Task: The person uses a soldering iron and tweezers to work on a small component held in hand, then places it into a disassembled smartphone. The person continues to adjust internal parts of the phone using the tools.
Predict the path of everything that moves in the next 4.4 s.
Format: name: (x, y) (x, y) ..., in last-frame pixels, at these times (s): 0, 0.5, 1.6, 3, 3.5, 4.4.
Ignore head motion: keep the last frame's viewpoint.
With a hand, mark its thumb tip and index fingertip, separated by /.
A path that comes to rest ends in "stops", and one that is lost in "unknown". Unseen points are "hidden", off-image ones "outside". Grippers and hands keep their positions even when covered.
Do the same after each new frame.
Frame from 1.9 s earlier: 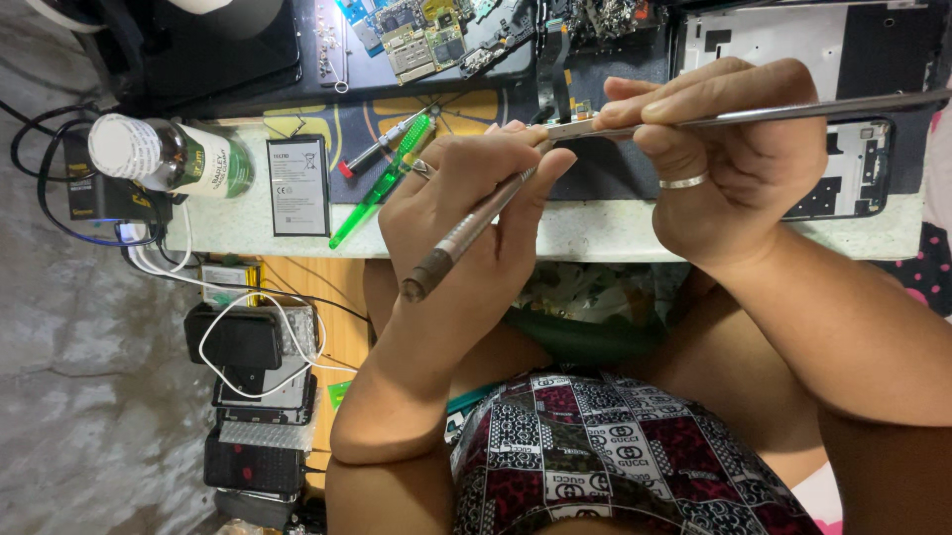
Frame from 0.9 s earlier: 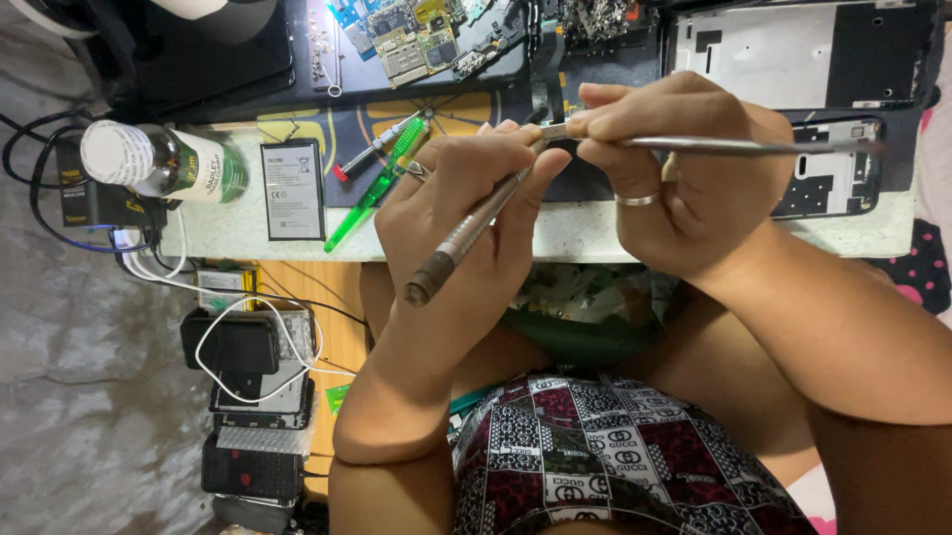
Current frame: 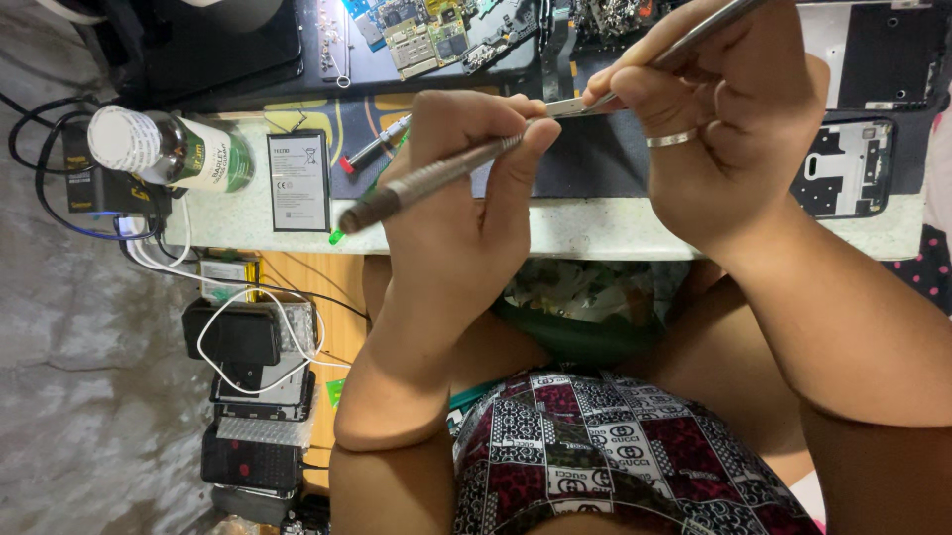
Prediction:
ribbed metal precision knife: (443, 172) (507, 168) (556, 156) (409, 171) (386, 158) (429, 221)
long metal tweezers: (692, 40) (725, 54) (767, 74) (793, 77) (796, 69) (748, 59)
small silver phone component: (564, 107) (564, 109) (580, 122) (569, 124) stops
left hand: (545, 124)/(511, 135) (567, 123)/(540, 140) (568, 131)/(559, 119) (512, 147)/(493, 141) (485, 141)/(467, 137) (522, 173)/(488, 160)
right hand: (629, 69)/(664, 57) (612, 91)/(646, 79) (598, 110)/(607, 120) (607, 110)/(619, 117) (618, 109)/(634, 116) (630, 93)/(639, 95)

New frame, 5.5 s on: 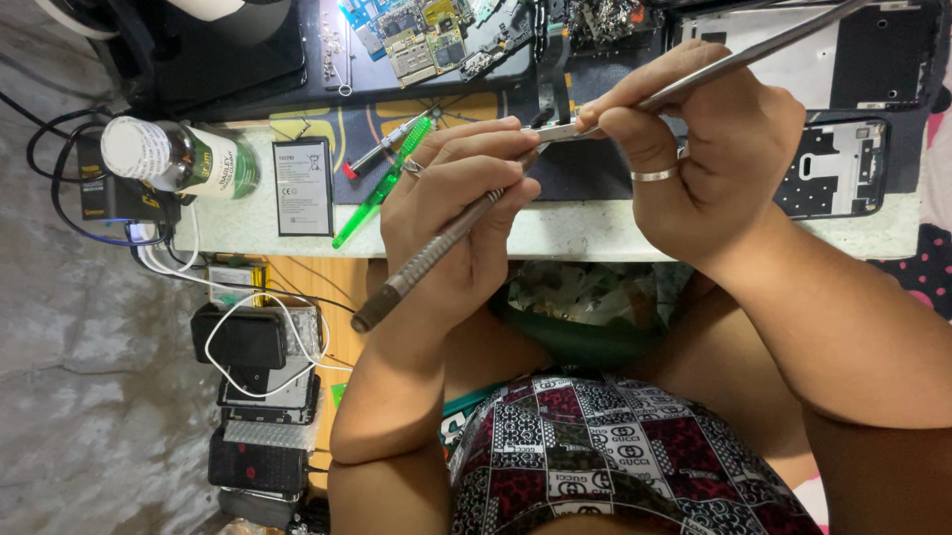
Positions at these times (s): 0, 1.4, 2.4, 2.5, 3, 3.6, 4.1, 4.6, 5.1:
ribbed metal precision knife: (451, 236) (521, 182) (451, 173) (446, 176) (442, 160) (462, 123) (459, 128) (463, 132) (473, 141)
long metal tweezers: (729, 65) (717, 68) (738, 65) (728, 63) (745, 107) (742, 123) (727, 145) (718, 143) (707, 119)
left hand: (541, 177)/(507, 168) (570, 147)/(538, 154) (545, 142)/(524, 145) (542, 148)/(522, 151) (534, 136)/(516, 147) (549, 118)/(523, 136) (551, 118)/(527, 141) (548, 114)/(523, 136) (555, 123)/(528, 138)
right hand: (615, 98)/(611, 109) (615, 99)/(613, 113) (642, 91)/(634, 94) (639, 90)/(632, 92) (625, 130)/(620, 128) (625, 124)/(630, 109) (594, 122)/(597, 117) (588, 133)/(594, 125) (583, 116)/(622, 105)

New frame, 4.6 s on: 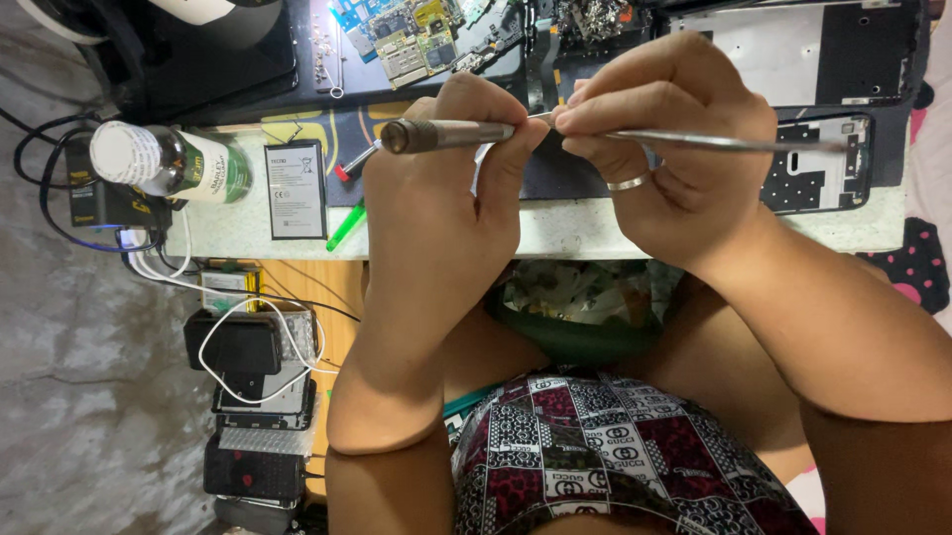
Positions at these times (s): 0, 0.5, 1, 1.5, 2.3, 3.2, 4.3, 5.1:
ribbed metal precision knife: (454, 134) (465, 143) (452, 144) (446, 160) (387, 194) (445, 209) (516, 176) (447, 178)
long metal tweezers: (707, 141) (695, 118) (669, 90) (708, 69) (688, 66) (694, 69) (697, 76) (683, 75)
small silver phone component: (543, 116) (548, 115) (548, 111) (559, 119) (539, 126) (549, 128) stops
left hand: (538, 115)/(514, 137) (545, 124)/(519, 139) (548, 117)/(526, 132) (550, 130)/(533, 134) (490, 151)/(473, 153) (533, 155)/(511, 153) (565, 138)/(543, 141) (539, 141)/(530, 138)
right hand: (578, 133)/(585, 125) (573, 116)/(611, 105) (578, 109)/(589, 98) (589, 102)/(616, 64) (592, 97)/(605, 79) (594, 99)/(607, 82) (600, 102)/(609, 88) (607, 100)/(609, 80)

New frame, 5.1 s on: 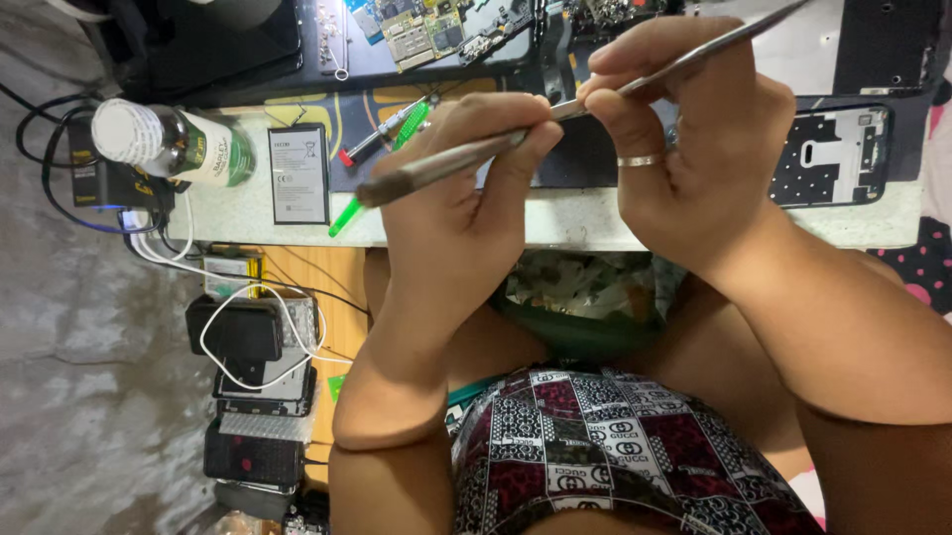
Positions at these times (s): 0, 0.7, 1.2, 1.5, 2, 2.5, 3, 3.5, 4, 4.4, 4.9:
ribbed metal precision knife: (454, 160) (390, 148) (413, 206) (412, 190) (404, 195) (419, 187) (388, 155) (415, 195) (434, 185) (447, 156) (422, 180)
long metal tweezers: (699, 55) (694, 52) (696, 52) (700, 54) (701, 54) (701, 54) (713, 58) (719, 56) (713, 59) (710, 55) (731, 52)
left hand: (549, 124)/(539, 121) (473, 126)/(475, 123) (516, 143)/(501, 137) (520, 136)/(508, 136) (515, 139)/(498, 141) (525, 137)/(512, 136) (499, 132)/(489, 125) (527, 137)/(511, 142) (545, 133)/(527, 133) (555, 124)/(541, 120) (503, 140)/(488, 131)

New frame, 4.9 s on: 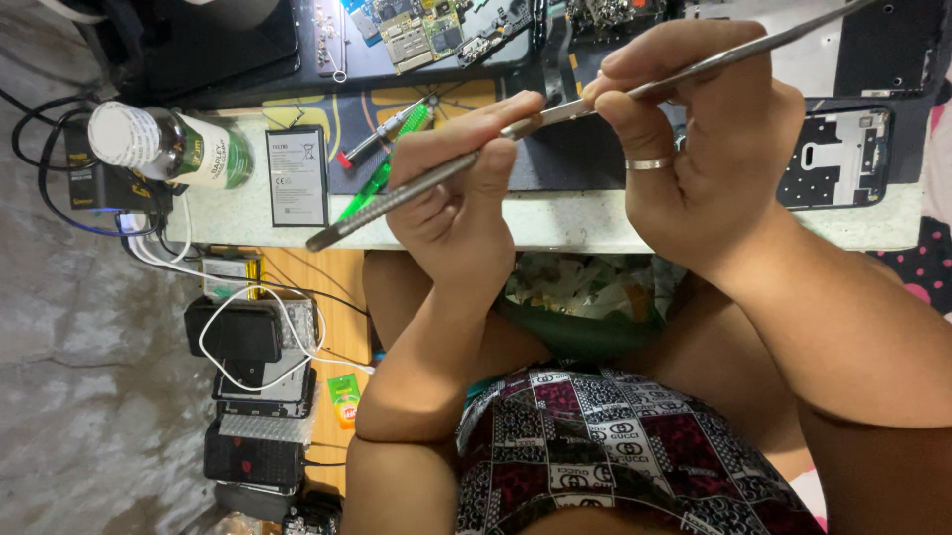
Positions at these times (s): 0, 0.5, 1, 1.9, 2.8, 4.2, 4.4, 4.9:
ribbed metal precision knife: (421, 183) (567, 224) (589, 232) (451, 248) (360, 153) (479, 160) (502, 155) (500, 151)
long metal tweezers: (732, 56) (732, 61) (716, 80) (714, 57) (738, 68) (741, 69) (742, 67) (728, 64)
small silver phone component: (564, 111) (576, 110) (568, 105) (545, 117) (553, 120) (568, 119) stops
left hand: (502, 143)/(488, 134) (560, 146)/(563, 99) (568, 148)/(555, 131) (452, 147)/(424, 152) (496, 147)/(417, 123) (560, 147)/(513, 119) (568, 143)/(534, 117) (556, 141)/(534, 128)
right hand: (617, 85)/(642, 63) (609, 88)/(629, 80) (605, 95)/(613, 95) (613, 85)/(632, 72) (619, 94)/(639, 82) (609, 92)/(625, 85) (608, 90)/(619, 86) (610, 89)/(612, 88)

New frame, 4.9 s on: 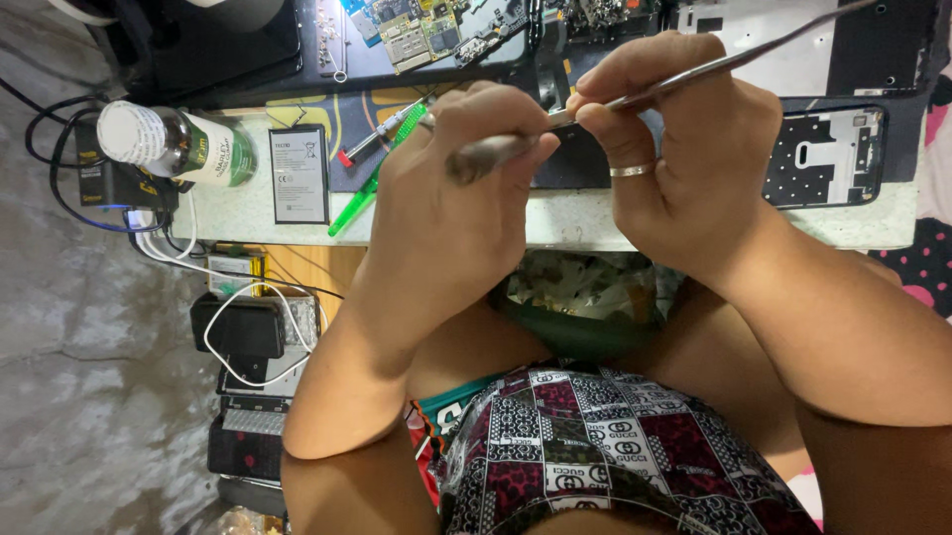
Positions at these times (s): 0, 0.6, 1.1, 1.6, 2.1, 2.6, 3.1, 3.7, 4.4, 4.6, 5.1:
ribbed metal precision knife: (498, 150) (518, 146) (477, 141) (474, 148) (399, 125) (401, 175) (413, 167) (490, 173) (440, 122) (452, 69) (439, 162)
long metal tweezers: (717, 67) (741, 79) (762, 68) (700, 118) (711, 53) (717, 62) (708, 66) (704, 62) (723, 75) (707, 72) (759, 97)
small silver phone component: (559, 119) (565, 120) (559, 115) (548, 120) (540, 112) (542, 114) (543, 118) (556, 119) (549, 126) (551, 125) (547, 108)
left hand: (552, 141)/(531, 127) (553, 139)/(528, 127) (543, 134)/(510, 126) (541, 136)/(510, 121) (499, 125)/(448, 102) (502, 147)/(444, 138) (512, 144)/(463, 129) (545, 147)/(514, 135) (533, 122)/(493, 100) (527, 110)/(478, 76) (521, 138)/(482, 129)
right hand: (604, 91)/(607, 90) (605, 103)/(617, 108) (612, 98)/(641, 92) (584, 112)/(586, 130) (587, 88)/(609, 100) (590, 88)/(609, 106) (591, 92)/(610, 104) (599, 90)/(609, 106) (590, 108)/(603, 118) (591, 96)/(609, 112) (605, 96)/(634, 97)

